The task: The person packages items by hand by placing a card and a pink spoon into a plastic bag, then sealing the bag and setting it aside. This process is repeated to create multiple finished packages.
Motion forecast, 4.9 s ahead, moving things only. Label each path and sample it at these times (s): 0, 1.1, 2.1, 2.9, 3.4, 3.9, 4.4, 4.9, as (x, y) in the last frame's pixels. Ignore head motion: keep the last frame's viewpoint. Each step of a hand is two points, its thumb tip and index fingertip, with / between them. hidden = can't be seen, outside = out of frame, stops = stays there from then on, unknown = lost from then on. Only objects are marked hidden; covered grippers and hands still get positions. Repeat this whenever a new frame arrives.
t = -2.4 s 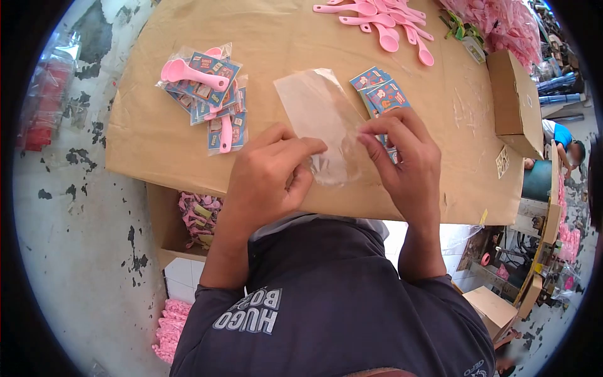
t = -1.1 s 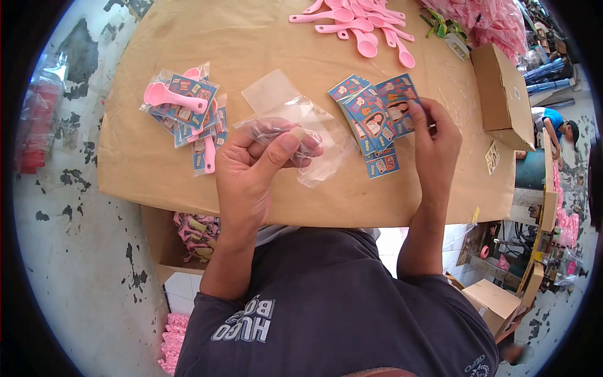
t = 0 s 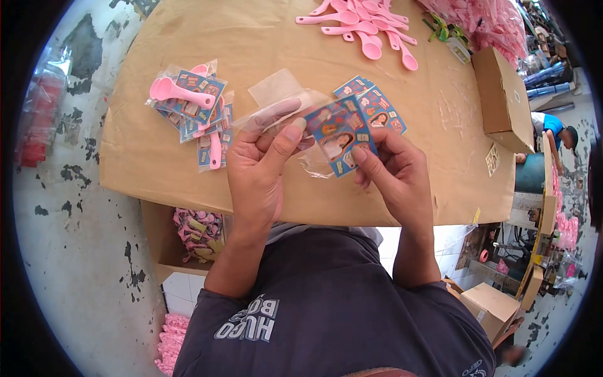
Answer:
clear plastic bag: (283, 118) (284, 117) (324, 113) (313, 120) (301, 143) (273, 135) (276, 168) (239, 163)
blue illustrated card: (341, 135) (336, 141) (318, 106) (314, 130) (291, 131) (260, 126) (266, 154) (223, 147)
left hand: (295, 123)/(292, 99) (298, 121)/(295, 98) (318, 120)/(312, 94) (330, 143)/(306, 82) (297, 124)/(311, 82) (261, 105)/(281, 81) (255, 126)/(279, 109) (206, 121)/(229, 100)
right hand: (359, 149)/(354, 139) (352, 151)/(347, 143) (360, 136)/(353, 127) (351, 157)/(344, 150) (315, 158)/(325, 152) (335, 175)/(338, 163) (410, 44)/(408, 30) (419, 54)/(424, 48)

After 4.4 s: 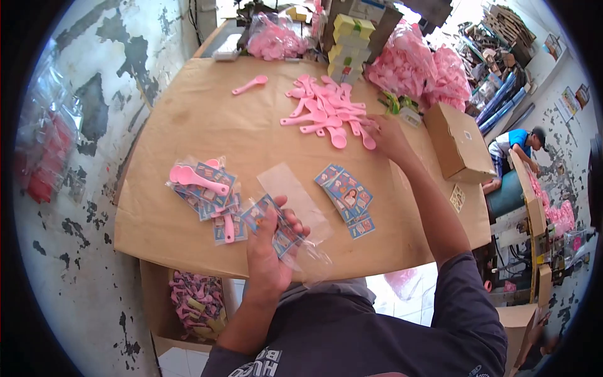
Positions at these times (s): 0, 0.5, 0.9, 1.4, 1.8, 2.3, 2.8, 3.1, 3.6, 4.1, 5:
clear plastic bag: (281, 236) (254, 233) (253, 214) (288, 217) (298, 216) (315, 222) (308, 203) (315, 189) (300, 189) (310, 196) (330, 202)
blue illustrated card: (272, 226) (241, 222) (250, 209) (266, 209) (282, 209) (302, 217) (294, 198) (304, 183) (289, 185) (300, 191) (323, 197)
pink plastic spoon: hidden (363, 130) (361, 202) (337, 234) (355, 237) (364, 239) (363, 228) (352, 218) (361, 216) (342, 214) (326, 190)
left hand: (265, 207)/(279, 195) (231, 203)/(243, 189) (229, 190)/(243, 173) (247, 196)/(262, 164) (274, 195)/(285, 166) (298, 202)/(301, 176) (286, 182)/(294, 161) (297, 170)/(304, 150) (284, 173)/(288, 153) (294, 175)/(303, 158) (329, 184)/(337, 169)
right hand: (367, 127)/(365, 116) (374, 135)/(377, 129) (375, 208)/(376, 201) (363, 247)/(353, 234) (383, 250)/(374, 240) (391, 252)/(383, 241) (391, 238)/(386, 230) (381, 227)/(375, 220) (387, 221)/(384, 215) (375, 224)/(373, 217) (355, 219)/(366, 204)

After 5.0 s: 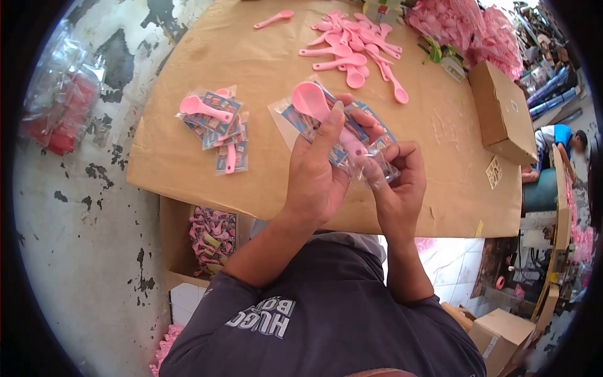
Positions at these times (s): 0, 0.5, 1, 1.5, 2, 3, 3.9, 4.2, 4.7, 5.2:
clear plastic bag: (334, 134) (325, 140) (373, 179) (351, 160) (361, 165) (352, 154) (352, 171) (345, 183) (339, 173) (324, 145)
blue illustrated card: (323, 125) (308, 125) (351, 164) (342, 175) (348, 177) (341, 172) (352, 178) (344, 188) (337, 180) (324, 151)
pink plastic spoon: (328, 118) (313, 117) (360, 160) (352, 149) (365, 168) (348, 148) (357, 152) (351, 157) (346, 151) (327, 122)
left hand: (330, 109)/(345, 96) (307, 100)/(330, 94) (320, 110)/(347, 107) (359, 147)/(360, 119) (370, 173)/(372, 127) (347, 144)/(353, 135) (333, 147)/(343, 142) (322, 145)/(330, 141) (329, 144)/(324, 113) (307, 144)/(307, 118)
right hand: (364, 160)/(381, 145) (394, 168)/(407, 152) (367, 166)/(369, 146) (374, 152)/(393, 128) (385, 135)/(389, 121) (388, 150)/(385, 137) (382, 156)/(376, 153) (385, 163)/(374, 161) (369, 157)/(383, 131) (353, 169)/(363, 139)

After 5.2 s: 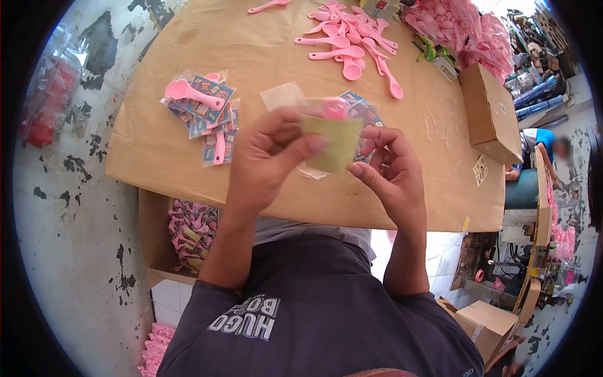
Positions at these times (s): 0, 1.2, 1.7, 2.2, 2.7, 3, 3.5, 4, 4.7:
clear plastic bag: (331, 137) (223, 130) stops
blue illustrated card: (331, 143) (223, 134) stops
pink plastic spoon: (334, 113) (223, 128) stops
clear plastic bag: (296, 124) (279, 145) (270, 114) (276, 117) (279, 114) (283, 121) (297, 126) stops
blue illustrated card: (364, 119) (364, 119) (365, 125) (367, 130) (329, 139) (323, 152) (308, 133) (304, 131) (301, 130)
left hand: (313, 135)/(313, 107) (303, 152)/(310, 149) (289, 124)/(297, 111) (276, 113)/(286, 102) (285, 113)/(291, 99) (297, 115)/(303, 101) (313, 121)/(319, 109) (313, 120)/(318, 104) (310, 117)/(314, 102)
right hand: (354, 163)/(365, 133) (318, 174)/(319, 162) (369, 127)/(383, 118) (387, 125)/(385, 121) (348, 143)/(347, 138) (341, 152)/(339, 146) (342, 141)/(344, 135) (329, 148)/(323, 146) (329, 151)/(320, 150)

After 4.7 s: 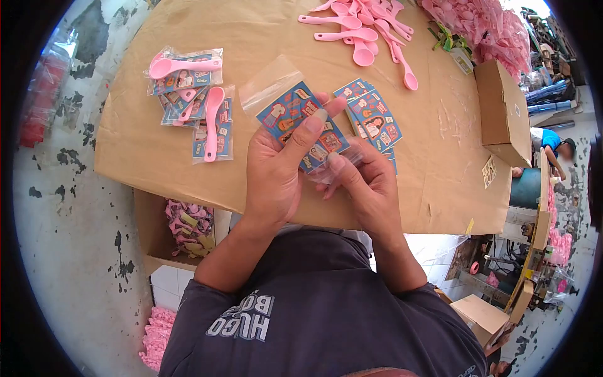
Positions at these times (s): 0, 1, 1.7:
clear plastic bag: (300, 120) (307, 126) (310, 134)
right hand: (336, 154)/(326, 150) (322, 167)/(323, 152) (333, 158)/(329, 156)

